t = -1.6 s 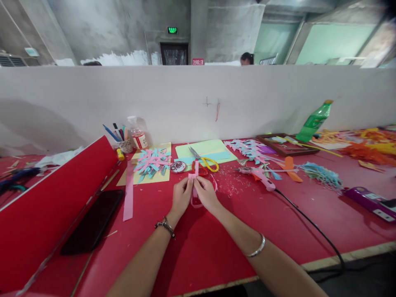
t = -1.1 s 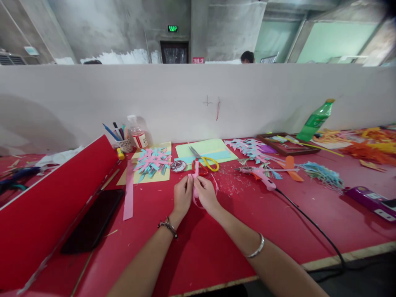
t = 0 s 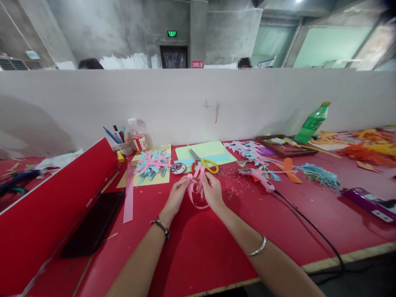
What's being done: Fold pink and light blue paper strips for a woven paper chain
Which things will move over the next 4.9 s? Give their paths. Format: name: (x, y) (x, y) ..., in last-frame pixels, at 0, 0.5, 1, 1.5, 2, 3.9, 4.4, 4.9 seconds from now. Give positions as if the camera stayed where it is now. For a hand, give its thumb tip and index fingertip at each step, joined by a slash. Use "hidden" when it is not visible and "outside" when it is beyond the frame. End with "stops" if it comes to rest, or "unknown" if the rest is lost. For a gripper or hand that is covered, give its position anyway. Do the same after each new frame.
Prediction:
narrow pink paper strip: (196, 181) (186, 180) (177, 182) (203, 165) (197, 170) stops
wide pink paper strip: (129, 193) (129, 193) (129, 193) (129, 193) (129, 193) (129, 193) (125, 179) (120, 156)
left hand: (191, 178)/(196, 184) (180, 174)/(185, 172) (157, 174)/(160, 170) (158, 175)/(163, 174) (159, 174)/(165, 175) unknown
right hand: (201, 175)/(198, 182) (190, 185)/(191, 194) (191, 188)/(191, 194) (205, 148)/(202, 153) (202, 156)/(202, 153) (193, 198)/(187, 203) (194, 199)/(187, 203) (200, 188)/(191, 186)

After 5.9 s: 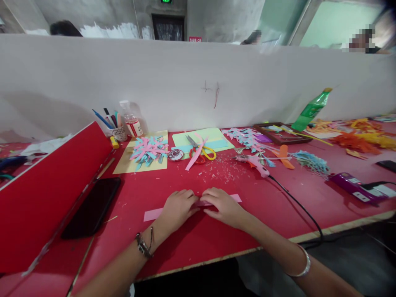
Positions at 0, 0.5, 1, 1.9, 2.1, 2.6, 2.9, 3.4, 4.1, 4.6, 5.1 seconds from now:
left hand: (198, 209)/(196, 203) (189, 209)/(190, 208) (189, 210)/(190, 210) (180, 209)/(174, 211) (179, 209)/(173, 212) (174, 212)/(173, 210) (178, 214)/(179, 213) (173, 214)/(170, 215) (168, 210)/(167, 212) (155, 213)/(166, 208) (182, 235)/(183, 211)
right hand: (205, 209)/(202, 205) (206, 206)/(202, 208) (200, 207)/(199, 209) (197, 204)/(201, 205) (198, 203)/(201, 205) (198, 203)/(201, 204) (191, 210)/(192, 209) (185, 208)/(190, 208) (186, 206)/(189, 207) (186, 206)/(189, 207) (198, 204)/(201, 205)

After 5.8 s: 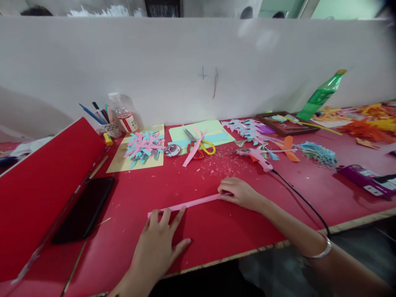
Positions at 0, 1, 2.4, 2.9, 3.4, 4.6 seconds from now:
wide pink paper strip: (197, 202) (170, 199) (161, 199) (159, 202) (159, 195) (160, 199)
left hand: (186, 235)/(185, 206) (202, 186)/(202, 187) (187, 185)/(186, 186) (188, 186)/(189, 187) (193, 188)/(188, 177) (190, 183)/(185, 194)
right hand: (219, 196)/(222, 196) (203, 181)/(202, 181) (214, 165)/(209, 166) (205, 172)/(200, 164) (205, 178)/(203, 177) (203, 172)/(202, 173)

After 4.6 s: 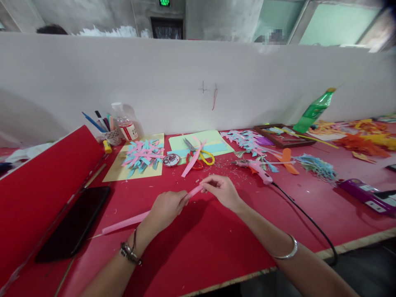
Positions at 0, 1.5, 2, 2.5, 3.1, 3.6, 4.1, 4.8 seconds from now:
wide pink paper strip: (157, 212) (153, 224) (151, 227) (149, 234) (154, 232) (154, 222) (161, 213) (173, 208)
left hand: (189, 196)/(184, 207) (193, 200)/(195, 210) (194, 203)/(196, 214) (193, 201)/(191, 209) (194, 202)/(192, 215) (191, 202)/(190, 209) (189, 198)/(186, 207) (191, 205)/(185, 214)
right hand: (203, 184)/(201, 185) (199, 188)/(192, 194) (196, 195)/(192, 200) (193, 196)/(194, 201) (201, 187)/(201, 198) (200, 187)/(206, 199) (205, 183)/(205, 189) (200, 199)/(203, 203)

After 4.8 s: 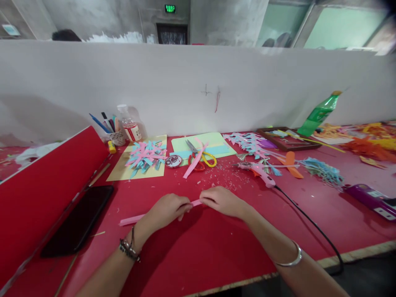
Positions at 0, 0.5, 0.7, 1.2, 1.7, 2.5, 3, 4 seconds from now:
wide pink paper strip: (174, 209) (178, 211) (180, 207) (184, 210) (189, 210) (193, 208) (198, 204) (195, 208)
right hand: (201, 201)/(204, 205) (194, 207)/(197, 210) (198, 202)/(202, 205) (195, 207)/(198, 209) (195, 209)/(198, 210) (195, 207)/(198, 210) (202, 201)/(205, 206) (198, 207)/(200, 208)

